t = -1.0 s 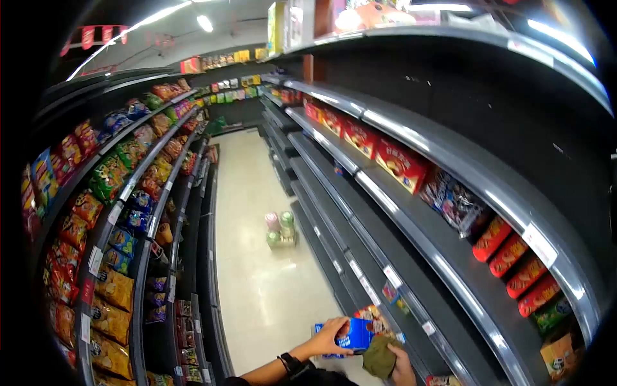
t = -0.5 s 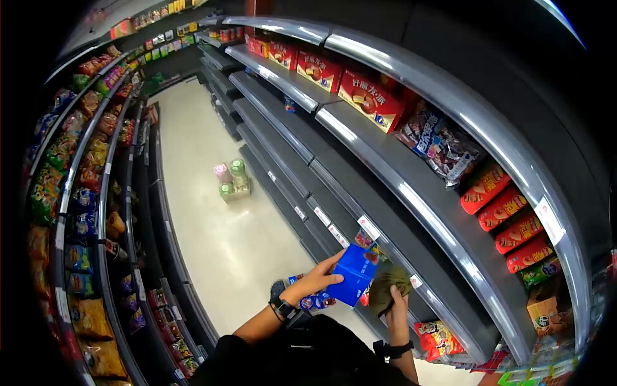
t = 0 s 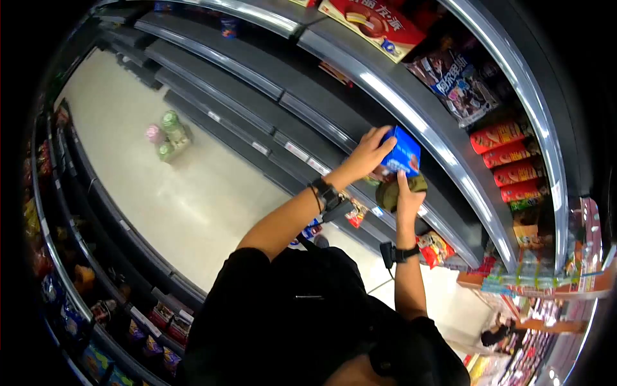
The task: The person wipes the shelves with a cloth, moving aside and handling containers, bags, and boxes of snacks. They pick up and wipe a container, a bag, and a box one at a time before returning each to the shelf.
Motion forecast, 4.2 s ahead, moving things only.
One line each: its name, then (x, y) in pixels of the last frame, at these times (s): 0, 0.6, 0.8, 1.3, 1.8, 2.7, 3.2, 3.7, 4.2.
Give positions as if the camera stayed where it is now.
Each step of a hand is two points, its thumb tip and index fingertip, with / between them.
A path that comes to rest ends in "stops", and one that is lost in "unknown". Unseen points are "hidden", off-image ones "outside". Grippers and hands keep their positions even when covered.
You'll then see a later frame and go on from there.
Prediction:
blue Oreo snack box: (401, 152) (388, 128) (390, 123) hidden hidden hidden hidden hidden hidden
olive green cloth: (395, 192) (400, 167) (400, 165) (401, 167) (413, 165) (418, 170) (407, 164) (408, 168) (409, 173)
left hand: (394, 143)/(389, 128) (384, 130)/(381, 111) (386, 120)/(387, 112) (389, 90)/(398, 82) (410, 85)/(411, 82) (404, 151)/(405, 149) (318, 234)/(317, 233) (313, 227)/(304, 234) (311, 226)/(307, 227)
right hand: (402, 172)/(407, 167) (400, 162)/(403, 162) (401, 160)/(403, 160) (404, 163)/(409, 161) (407, 167)/(410, 165) (404, 168)/(408, 165) (409, 167)/(413, 161) (370, 182)/(378, 162) (405, 172)/(414, 157)

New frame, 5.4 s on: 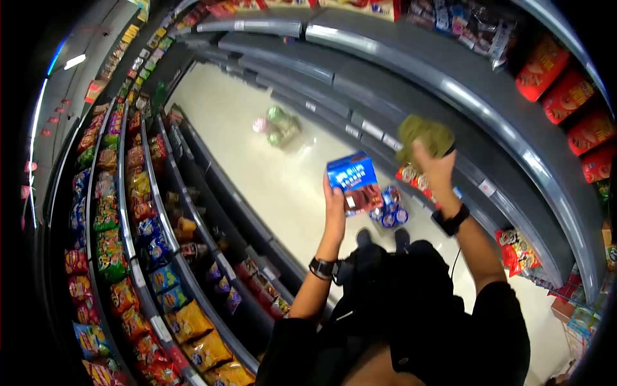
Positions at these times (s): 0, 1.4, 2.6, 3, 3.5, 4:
blue Oreo snack box: (354, 182) (305, 166) (371, 153) (381, 179) (421, 169) (431, 109)
olive green cloth: (424, 138) (316, 139) (384, 201) (427, 179) (449, 190) (450, 135)
left hand: (338, 187)/(330, 171) (302, 183)/(296, 141) (320, 146)/(355, 135) (349, 152)/(378, 150) (400, 142)/(407, 134) (422, 117)/(427, 94)
right hand: (413, 144)/(421, 133) (308, 157)/(311, 140) (395, 186)/(394, 169) (427, 180)/(419, 163) (420, 182)/(451, 158) (439, 126)/(446, 115)

